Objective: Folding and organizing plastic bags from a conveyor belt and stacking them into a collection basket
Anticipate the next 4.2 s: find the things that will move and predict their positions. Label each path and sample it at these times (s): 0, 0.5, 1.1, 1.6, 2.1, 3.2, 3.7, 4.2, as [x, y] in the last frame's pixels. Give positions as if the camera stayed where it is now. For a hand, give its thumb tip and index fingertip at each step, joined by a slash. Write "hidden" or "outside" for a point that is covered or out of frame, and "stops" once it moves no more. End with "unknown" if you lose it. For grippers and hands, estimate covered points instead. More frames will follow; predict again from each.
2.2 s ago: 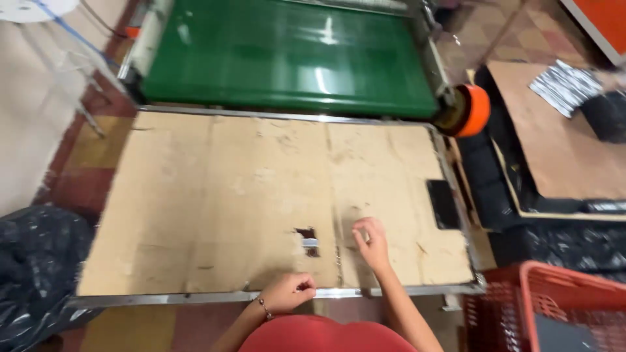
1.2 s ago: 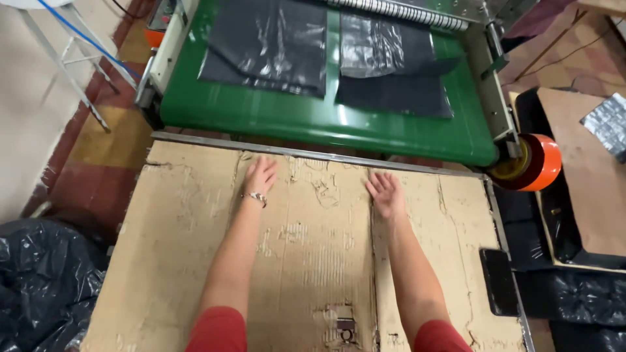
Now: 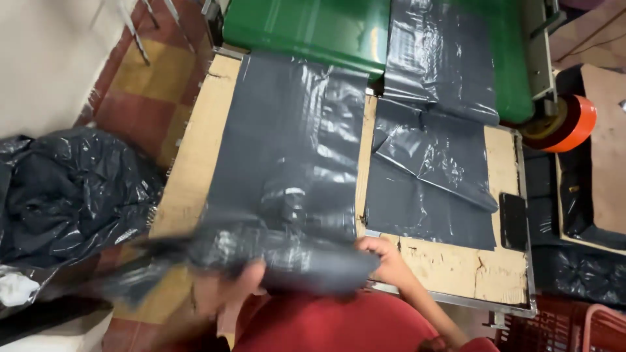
dark gray plastic bags: [286, 181] [290, 143] [290, 136] [298, 133] [286, 168] [293, 184] [300, 203] [290, 199]
left hand: [257, 268]/[258, 241] [233, 190]/[211, 192] [322, 186]/[315, 159] [287, 130]/[294, 138] [212, 123]/[222, 137] [244, 225]/[236, 225] [239, 183]/[248, 193] [310, 162]/[306, 150]
right hand: [355, 253]/[359, 255] [347, 151]/[350, 149] [352, 126]/[361, 133] [344, 100]/[348, 93] [346, 178]/[340, 179] [277, 233]/[278, 199] [319, 232]/[313, 233] [469, 210]/[471, 208]

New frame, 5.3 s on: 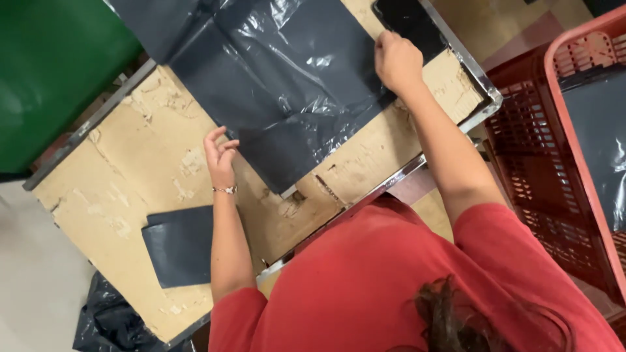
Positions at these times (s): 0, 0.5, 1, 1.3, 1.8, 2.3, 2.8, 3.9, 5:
dark gray plastic bags: [279, 68] [275, 70] [261, 63] [266, 63] [268, 70] [342, 204] [258, 82] [265, 75] [300, 113]
left hand: [232, 150]/[225, 134] [309, 188]/[286, 155] [310, 177]/[282, 156] [287, 173]/[274, 161] [288, 166]/[286, 165] outside [96, 92]/[147, 70] [253, 79]/[258, 73] [236, 112]/[209, 104]
right hand: [381, 57]/[381, 53] [361, 74]/[381, 50] [343, 41]/[348, 34] [360, 44]/[376, 24] [344, 97]/[359, 82] [593, 210]/[603, 101] outside outside [332, 41]/[320, 36]

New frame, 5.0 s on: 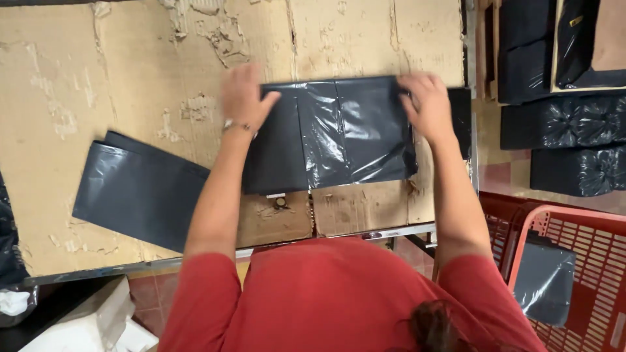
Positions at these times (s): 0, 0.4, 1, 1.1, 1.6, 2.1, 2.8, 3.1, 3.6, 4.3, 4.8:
dark gray plastic bags: [142, 192] [142, 192] [142, 192] [142, 192] [142, 192] [142, 192] [142, 192] [142, 192] [160, 202] hidden hidden
dark gray plastic bags: [331, 135] [329, 128] [328, 132] [328, 128] [319, 133] [346, 167] [363, 151] [338, 202] [132, 213] [177, 283] outside
left hand: [275, 94]/[254, 70] [276, 87]/[270, 85] [259, 89]/[253, 80] [268, 92]/[262, 73] [282, 172]/[268, 137] [327, 150]/[328, 173] [339, 122]/[329, 107] [307, 199]/[291, 188] [108, 182]/[88, 183] [176, 250]/[162, 239] [489, 302]/[500, 275]
right hand: [402, 99]/[395, 89] [381, 80]/[385, 78] [407, 81]/[413, 73] [388, 81]/[393, 59] [380, 128]/[396, 103] [353, 219]/[341, 200] [383, 187]/[384, 189] [364, 178]/[373, 170] [193, 209]/[201, 209] [211, 257]/[218, 195] [534, 328]/[532, 326]

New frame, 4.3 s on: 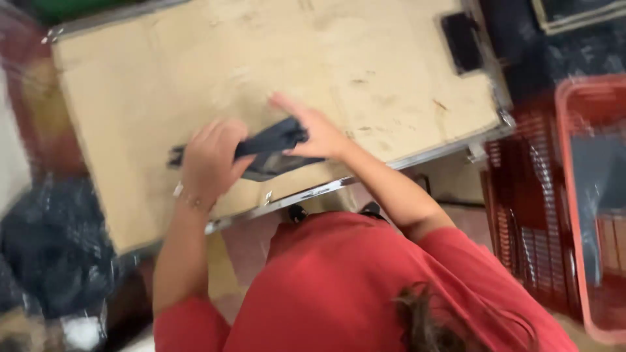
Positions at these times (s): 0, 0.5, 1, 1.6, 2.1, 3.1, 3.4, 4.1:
dark gray plastic bags: [264, 149] outside [617, 180] outside hidden hidden hidden hidden
dark gray plastic bags: hidden hidden hidden hidden outside [114, 20] [159, 165] [165, 92]
left hand: [251, 151]/[241, 134] [544, 131]/[547, 108] [561, 148]/[571, 136] [284, 66]/[284, 66] [178, 19]/[188, 27] [188, 165]/[163, 144] [167, 270]/[167, 266] [139, 177]/[125, 185]
right hand: [282, 151]/[278, 97] [601, 167]/[599, 173] [597, 198]/[588, 201] [438, 102]/[441, 91] outside/[324, 6] [302, 146]/[306, 128] [274, 180]/[278, 176] [259, 77]/[264, 73]

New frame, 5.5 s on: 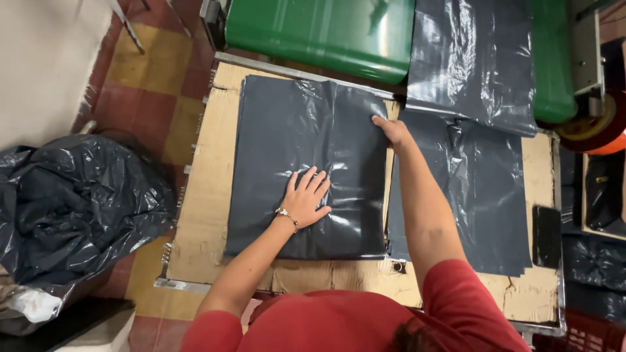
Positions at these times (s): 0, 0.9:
dark gray plastic bags: [308, 166] [301, 212]
left hand: [330, 208]/[328, 181] [246, 165]/[242, 164]
right hand: [368, 117]/[377, 123] [369, 238]/[368, 239]

